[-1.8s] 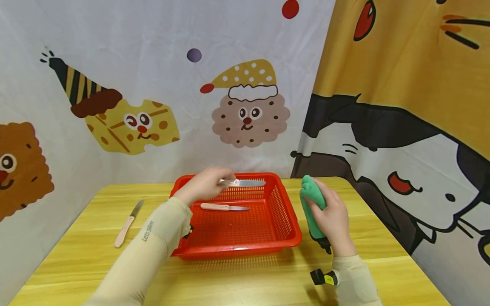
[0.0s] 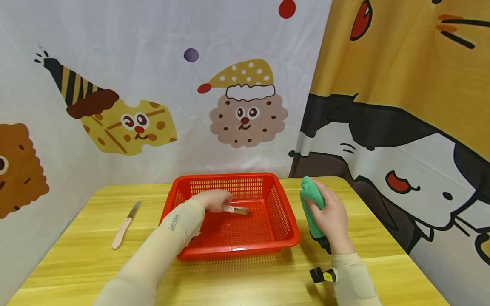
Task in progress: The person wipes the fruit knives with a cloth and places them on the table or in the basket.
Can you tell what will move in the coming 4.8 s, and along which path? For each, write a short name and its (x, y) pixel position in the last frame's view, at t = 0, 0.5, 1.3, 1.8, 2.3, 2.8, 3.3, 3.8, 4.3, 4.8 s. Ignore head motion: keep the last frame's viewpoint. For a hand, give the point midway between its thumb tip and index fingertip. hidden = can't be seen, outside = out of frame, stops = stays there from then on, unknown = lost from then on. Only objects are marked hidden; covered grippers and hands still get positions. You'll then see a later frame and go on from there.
fruit knife with pale pink handle: (226, 208) (228, 213) (226, 220) stops
left hand: (227, 210) (222, 212) (227, 213) (231, 202) (230, 191) (208, 182) (177, 183) (151, 190) (139, 205) (135, 220)

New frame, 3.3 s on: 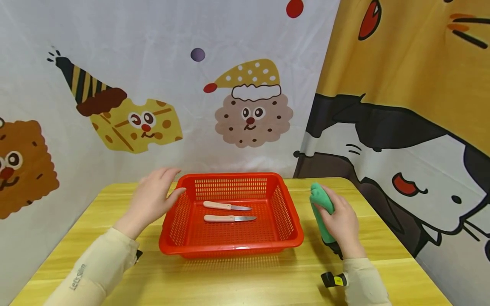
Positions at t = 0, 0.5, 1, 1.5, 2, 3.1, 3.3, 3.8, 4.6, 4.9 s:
fruit knife with pale pink handle: (134, 218) (134, 218) (134, 218) (134, 218) (132, 219) (132, 219) (131, 219) (131, 219) (139, 200) (144, 190)
green cloth: (322, 207) (321, 208) (322, 207) (321, 207) (321, 208) (315, 199) (314, 199) (311, 199) (306, 197) (304, 197)
left hand: (183, 181) (157, 188) (145, 203) (141, 217) (135, 227) (129, 227) (129, 226) (129, 226) (138, 207) (145, 195)
right hand: (321, 196) (321, 197) (322, 197) (321, 197) (321, 197) (314, 189) (312, 188) (309, 188) (304, 187) (302, 186)

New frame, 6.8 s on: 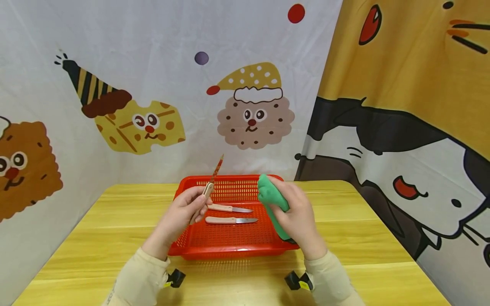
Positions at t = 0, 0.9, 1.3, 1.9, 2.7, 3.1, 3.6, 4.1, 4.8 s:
fruit knife with pale pink handle: (208, 190) (231, 202) stops
green cloth: (273, 200) (246, 210) (246, 210) (253, 200) (268, 189) (270, 188) (259, 197) (248, 204) (258, 195)
left hand: (211, 195) (232, 206) (233, 211) stops
right hand: (270, 191) (240, 204) (241, 204) (250, 194) (266, 181) (268, 182) (257, 190) (245, 201) (254, 191)

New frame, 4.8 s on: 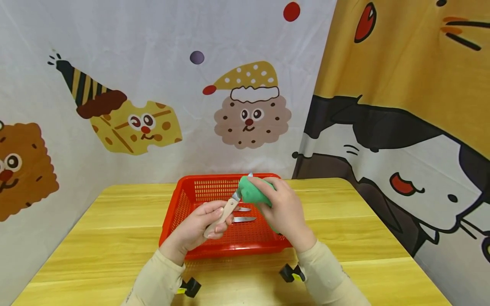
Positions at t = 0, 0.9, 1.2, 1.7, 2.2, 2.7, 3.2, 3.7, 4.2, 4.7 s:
green cloth: (256, 195) (267, 191) (269, 190) (268, 193) (253, 202) (247, 207) (248, 204) (257, 198) (265, 194) (277, 195)
right hand: (252, 191) (265, 183) (267, 184) (267, 186) (250, 197) (241, 203) (245, 200) (255, 192) (262, 188) (274, 187)

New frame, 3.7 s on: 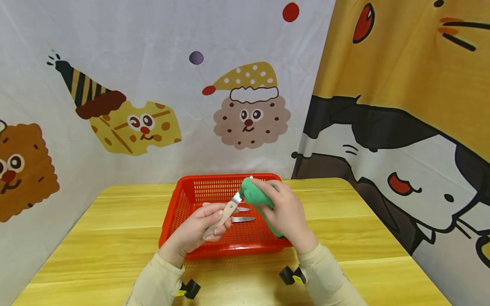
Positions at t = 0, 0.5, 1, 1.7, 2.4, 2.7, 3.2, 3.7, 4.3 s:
fruit knife with pale pink handle: (230, 207) (231, 209) (228, 208) (221, 201) (215, 193) (212, 192) (214, 192) (220, 191) (225, 193)
green cloth: (257, 198) (264, 194) (276, 195) (279, 198) (278, 198) (278, 199) (276, 199) (251, 204) (242, 205)
left hand: (232, 214) (232, 217) (230, 214) (225, 205) (216, 196) (212, 194) (212, 194) (219, 193) (221, 197)
right hand: (254, 193) (262, 188) (274, 187) (277, 189) (276, 190) (276, 191) (274, 191) (248, 198) (240, 199)

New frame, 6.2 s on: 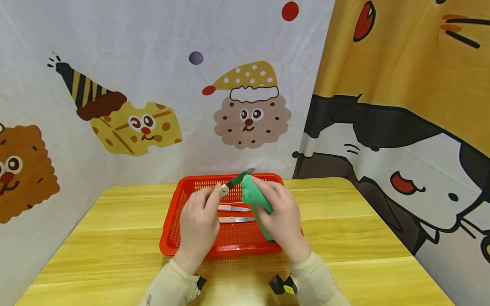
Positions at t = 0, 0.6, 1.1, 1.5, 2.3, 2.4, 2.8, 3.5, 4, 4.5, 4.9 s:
green cloth: (256, 198) (242, 204) (243, 201) (252, 197) (264, 192) (265, 192) (272, 190) (256, 196) (244, 201) stops
right hand: (254, 191) (239, 198) (240, 196) (249, 190) (263, 185) (264, 184) (270, 181) (255, 189) (240, 196) stops

